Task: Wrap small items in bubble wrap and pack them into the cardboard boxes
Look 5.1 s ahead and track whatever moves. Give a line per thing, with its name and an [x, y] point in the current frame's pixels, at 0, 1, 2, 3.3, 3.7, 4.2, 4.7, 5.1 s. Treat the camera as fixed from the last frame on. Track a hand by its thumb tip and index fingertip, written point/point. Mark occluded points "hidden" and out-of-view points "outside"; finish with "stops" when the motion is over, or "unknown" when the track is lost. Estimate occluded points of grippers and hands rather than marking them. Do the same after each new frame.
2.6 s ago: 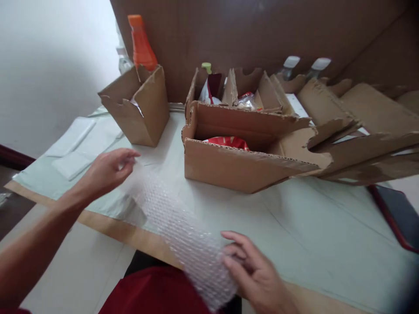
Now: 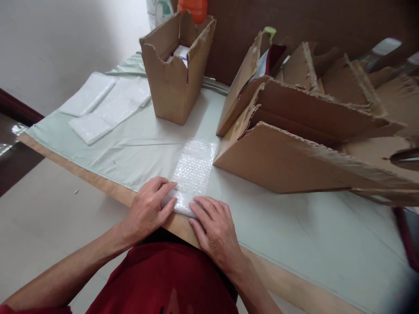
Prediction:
cardboard box with red snack bags: [301, 147] [301, 147] [301, 147] [301, 147] [301, 147] [301, 147] [306, 165] [234, 154]
bubble wrap strip: [191, 181] [192, 190] [199, 202] outside [329, 152] [345, 158] [344, 176] [304, 170]
left hand: [173, 196]/[177, 186] [181, 193]/[183, 182] [182, 206]/[190, 183] [229, 205]/[229, 199] [228, 205]/[234, 204] [220, 196]/[227, 188] [260, 177]/[251, 151] [192, 175]/[178, 151]
right hand: [196, 216]/[190, 207] [207, 209]/[205, 196] [209, 208]/[204, 197] outside [320, 158]/[314, 162] outside [334, 203]/[320, 203] [313, 209]/[303, 180]

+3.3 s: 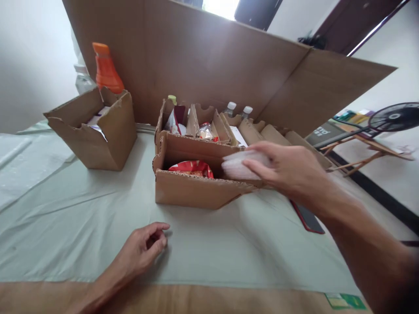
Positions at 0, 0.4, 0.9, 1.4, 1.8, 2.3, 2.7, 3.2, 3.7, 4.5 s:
cardboard box with red snack bags: [200, 176] [200, 176] [200, 176] [205, 184] [138, 196] [140, 215] [148, 190] [160, 184] [139, 160] [139, 137]
bubble wrap strip: [244, 166] [216, 171] [221, 173] [228, 185] [189, 194] [179, 218] [171, 199] [166, 205] [141, 172] hidden
left hand: [167, 239]/[170, 231] [166, 239]/[173, 234] [155, 233]/[162, 221] [179, 203]/[172, 182] [103, 230]/[92, 206] [92, 239]/[87, 212] [115, 200]/[98, 176] [137, 236]/[129, 194] [121, 198]/[122, 193] [144, 175]/[147, 168]
right hand: [247, 158]/[247, 152] [217, 174]/[216, 178] [269, 157]/[264, 151] [229, 206]/[228, 207] [193, 225]/[192, 201] [179, 264]/[184, 230] [193, 225]/[200, 202] [175, 220]/[177, 222] [162, 198]/[158, 190] [163, 200]/[156, 200]

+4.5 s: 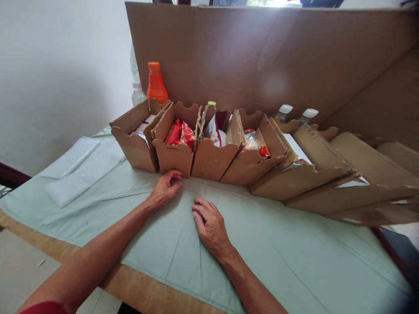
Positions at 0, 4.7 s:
bubble wrap sheet: [79, 179] [67, 184]
left hand: [179, 181]/[182, 174] [53, 204]/[45, 189]

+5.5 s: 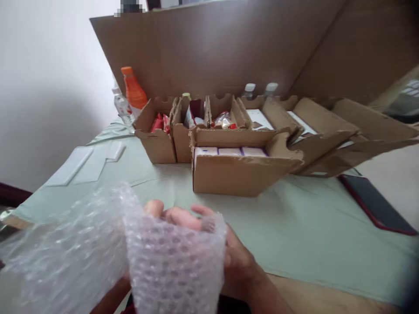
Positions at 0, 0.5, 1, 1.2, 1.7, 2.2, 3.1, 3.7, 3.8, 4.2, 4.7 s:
cardboard box with white and purple packs: [236, 164] [236, 164] [225, 167] [222, 164] stops
bubble wrap sheet: [124, 249] [220, 218] [220, 218] [220, 218] [220, 218] [224, 221] [198, 219] stops
left hand: [144, 210]/[153, 235] [151, 193]/[154, 190] [197, 186]/[192, 165] [185, 191]/[175, 167] [186, 227]/[191, 205] [190, 236]/[195, 216] [192, 215]/[192, 196] [196, 219]/[197, 203] [196, 219]/[199, 203] [189, 215]/[194, 199] [187, 214]/[193, 201]
right hand: [223, 256]/[196, 210] [275, 205]/[280, 194] [247, 189]/[249, 183] [261, 193]/[262, 183] [220, 224]/[223, 204] [276, 223]/[281, 219] [212, 226]/[210, 214] [222, 220]/[216, 216] [222, 221]/[217, 216] [225, 225]/[218, 220] [226, 207]/[221, 201]

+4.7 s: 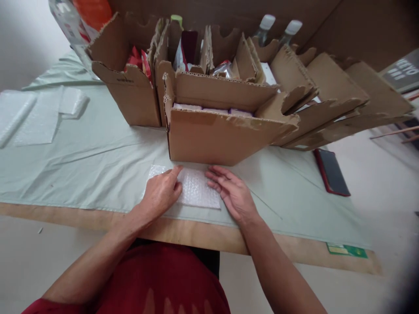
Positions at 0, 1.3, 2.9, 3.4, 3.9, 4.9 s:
cardboard box with white and purple packs: [219, 124] [219, 124] [219, 124] [219, 124] [219, 124] [135, 89]
bubble wrap sheet: [189, 188] [184, 189] [232, 104] [241, 96] [234, 101] [129, 36]
left hand: [173, 182]/[180, 168] [151, 181]/[144, 182] [216, 87]/[174, 109] [221, 80]/[187, 106] [206, 66]/[194, 93] [95, 135]/[62, 99]
right hand: [218, 176]/[212, 169] [215, 185]/[225, 193] unknown

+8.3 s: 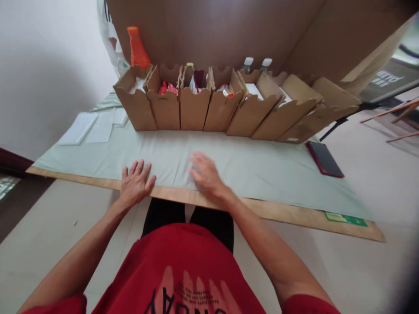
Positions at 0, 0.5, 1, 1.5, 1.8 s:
right hand: [191, 172]/[188, 162] [213, 168]/[213, 159] stops

